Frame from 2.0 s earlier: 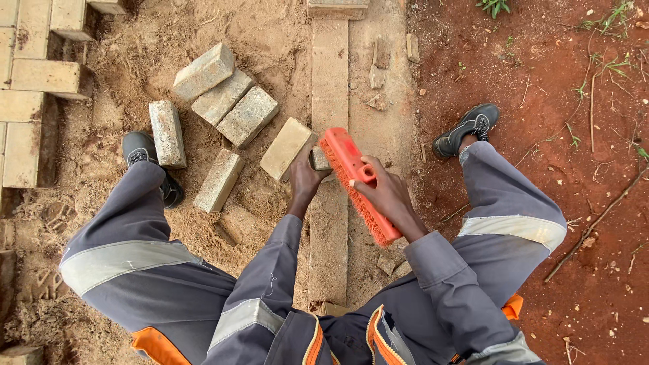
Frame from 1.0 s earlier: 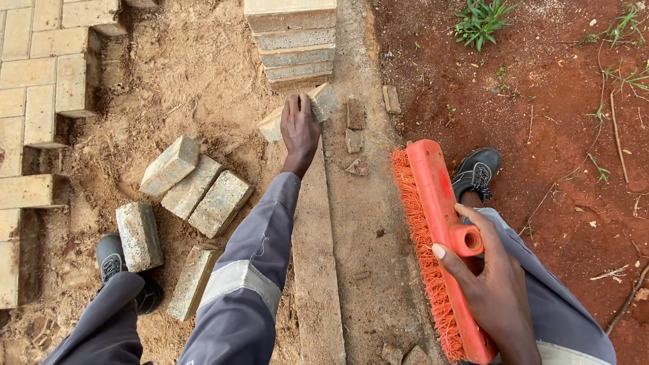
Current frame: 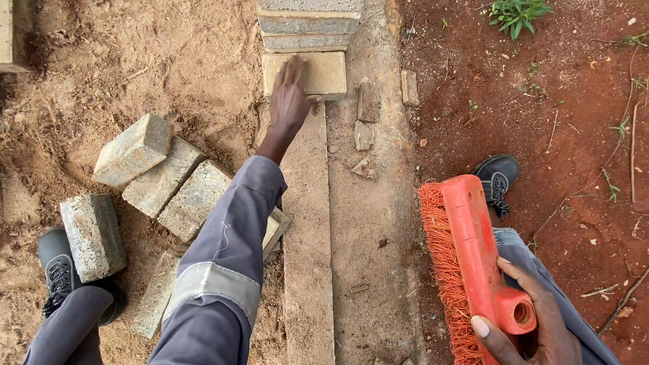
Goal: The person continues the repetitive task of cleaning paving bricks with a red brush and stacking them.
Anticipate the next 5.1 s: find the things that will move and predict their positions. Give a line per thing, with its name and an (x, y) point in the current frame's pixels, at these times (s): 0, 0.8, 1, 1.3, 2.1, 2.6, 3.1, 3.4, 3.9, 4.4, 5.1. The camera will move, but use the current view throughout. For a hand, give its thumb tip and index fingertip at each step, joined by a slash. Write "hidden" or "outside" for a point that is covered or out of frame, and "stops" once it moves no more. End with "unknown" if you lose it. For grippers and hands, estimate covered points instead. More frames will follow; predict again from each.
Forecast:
red scrub brush: (469, 272) (455, 269) (447, 293) (445, 314) (474, 347) (323, 339) (354, 319) (365, 324) (347, 327) (367, 316) (327, 355)
tan paving brick: (133, 150) (126, 153) (132, 152) (139, 151) (296, 274) (272, 280) (294, 284) (301, 291) (286, 284) (308, 286) (321, 267)
left hand: (317, 97)/(304, 56) (193, 151)/(134, 118) (157, 146)/(147, 134) (151, 172)/(113, 143) (285, 297)/(267, 266) (282, 301)/(266, 271) (288, 305)/(269, 273) (296, 311)/(275, 274) (281, 306)/(262, 275) (303, 299)/(295, 268) (316, 286)/(299, 259)
right hand: (478, 319)/(505, 262) (458, 309)/(482, 254) (443, 309)/(465, 259) (439, 324)/(462, 264) outside/(472, 302) (313, 345)/(324, 304) (342, 316)/(355, 287) (352, 320)/(366, 293) (335, 328)/(354, 293) (357, 313)/(381, 279) outside/(334, 320)

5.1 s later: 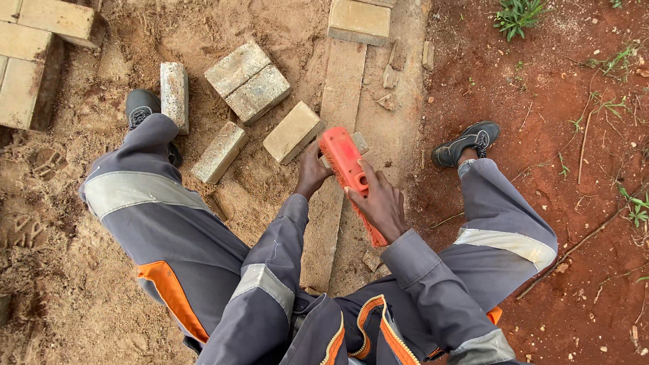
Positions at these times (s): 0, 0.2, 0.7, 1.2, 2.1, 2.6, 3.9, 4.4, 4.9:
red scrub brush: (351, 180) (382, 157) (380, 167) (375, 175) (360, 170) (333, 177) (370, 187) (367, 175) (368, 175)
tan paving brick: (347, 148) (344, 151) (344, 143) (341, 157) (309, 150) (310, 146) (308, 152) (297, 157) (296, 182)
left hand: (338, 167)/(330, 144) (333, 171)/(330, 148) (346, 167)/(329, 138) (321, 145)/(353, 147) (311, 158)/(295, 139) (300, 161)/(287, 137) (300, 163)/(286, 140) (288, 161)/(273, 129) (313, 205)/(307, 163)
right hand: (350, 188)/(361, 157) (377, 163)/(394, 138) (369, 157)/(386, 144) (365, 163)/(378, 153) (358, 166)/(367, 146) (327, 176)/(338, 156) (362, 181)/(376, 174) (360, 166)/(375, 160) (366, 167)/(378, 160)

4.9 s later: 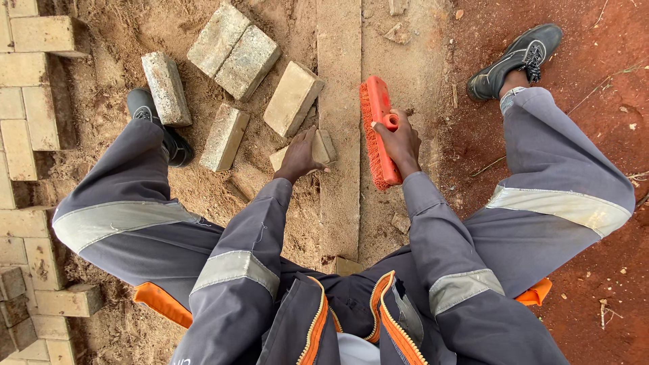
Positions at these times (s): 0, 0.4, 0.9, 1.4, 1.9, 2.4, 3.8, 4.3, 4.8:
red scrub brush: (380, 132) (377, 138) (366, 130) (360, 149) (350, 142) (420, 119) (470, 64) (467, 68) (457, 81)
tan paving brick: (305, 152) (310, 155) (306, 149) (316, 125) (315, 120) (302, 102) outside outside outside
left hand: (328, 173)/(314, 128) (322, 161)/(322, 131) (314, 152)/(298, 129) (317, 142)/(302, 121) (322, 135)/(307, 115) (310, 100)/(286, 101) outside (244, 106)/(244, 106) (300, 129)/(273, 106)
right hand: (375, 124)/(390, 110) (369, 130)/(385, 117) (356, 124)/(372, 108) (351, 145)/(366, 123) (338, 142)/(355, 116) (415, 116)/(429, 76) (461, 74)/(484, 28) (459, 72)/(487, 22) (447, 79)/(473, 35)

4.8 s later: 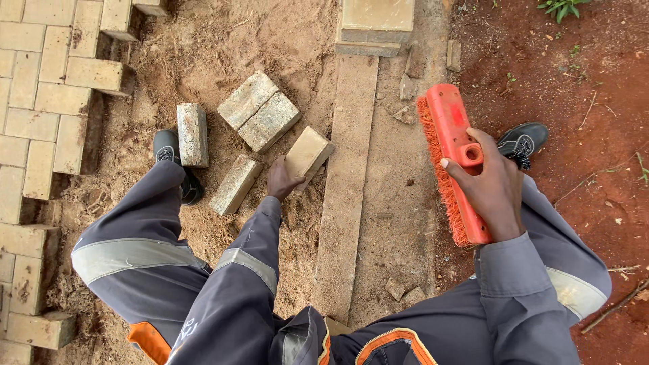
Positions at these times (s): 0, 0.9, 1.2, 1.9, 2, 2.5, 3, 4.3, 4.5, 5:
red scrub brush: (453, 164) (385, 205) (382, 198) (387, 193) (386, 188) (357, 195) (283, 196) (233, 154) (247, 144) (243, 151)
tan paving brick: (308, 155) (324, 174) (335, 173) (326, 180) (307, 175) (237, 170) (227, 166) (226, 150) stops
left hand: (308, 180)/(286, 156) (318, 175)/(303, 147) (329, 191)/(322, 160) (319, 185)/(301, 174) (302, 181)/(284, 165) (223, 180)/(215, 156) (212, 181)/(205, 152) (235, 169)/(208, 151) stops
right hand: (445, 163)/(468, 130) (378, 198)/(384, 177) (369, 191)/(382, 173) (376, 186)/(386, 167) (374, 183)/(385, 163) (344, 189)/(354, 166) (267, 189)/(281, 178) (233, 166)/(228, 128) (248, 156)/(243, 124) (241, 162)/(236, 124)

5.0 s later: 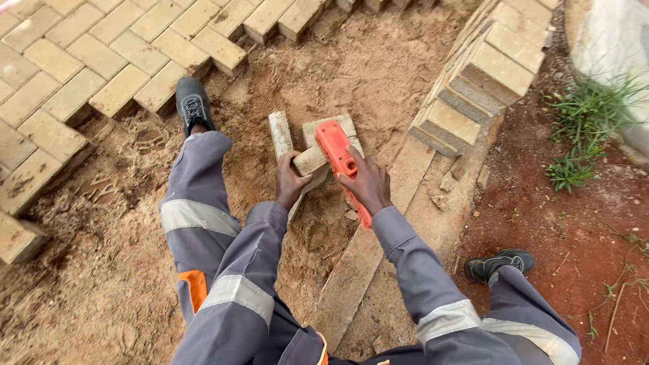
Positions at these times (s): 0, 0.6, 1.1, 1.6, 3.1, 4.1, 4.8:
red scrub brush: (343, 168) (349, 208) (335, 228) (337, 221) (324, 210) (320, 223) (351, 222)
tan paving brick: (312, 162) (294, 178) (301, 181) (317, 183) (291, 176) (271, 189) (280, 191)
left hand: (312, 176)/(300, 153) (291, 174)/(269, 167) (282, 169)/(273, 156) (305, 172)/(293, 161) (281, 188)/(276, 161) (236, 201)/(243, 185) (252, 202)/(255, 180)
right hand: (338, 176)/(348, 147) (344, 200)/(357, 188) (333, 219)/(343, 211) (338, 216)/(348, 206) (321, 207)/(332, 193) (318, 219)/(326, 208) (346, 221)/(350, 207)

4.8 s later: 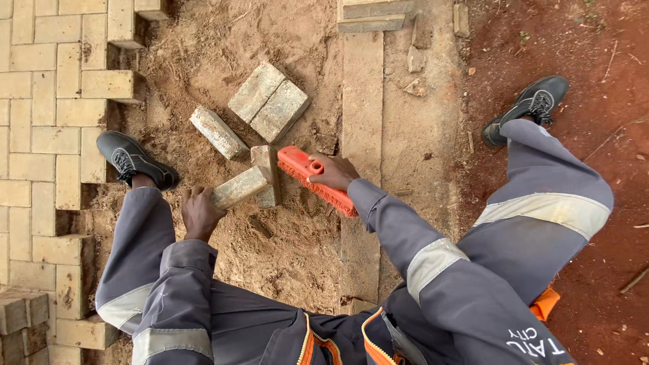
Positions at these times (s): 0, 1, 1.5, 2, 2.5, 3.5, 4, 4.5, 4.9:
red scrub brush: (316, 179) (531, 90) (533, 88) (518, 80) (513, 80) (480, 110) (467, 122) (402, 130) (284, 131)
tan paving brick: (239, 189) outside outside outside outside outside stops
sandy paving brick: (266, 174) (266, 174) hidden hidden hidden (264, 173) (259, 164) (263, 120) (246, 120)
left hand: (225, 212)/(214, 192) outside outside (357, 6)/outside (356, 1)/outside (273, 179)/(259, 187) (259, 168)/(255, 179) (259, 135)/(243, 118) (244, 133)/(235, 111)
right hand: (309, 183)/(308, 164) (519, 95)/(539, 41) (518, 93)/(538, 40) (509, 89)/(524, 31) (502, 90)/(517, 38) unknown

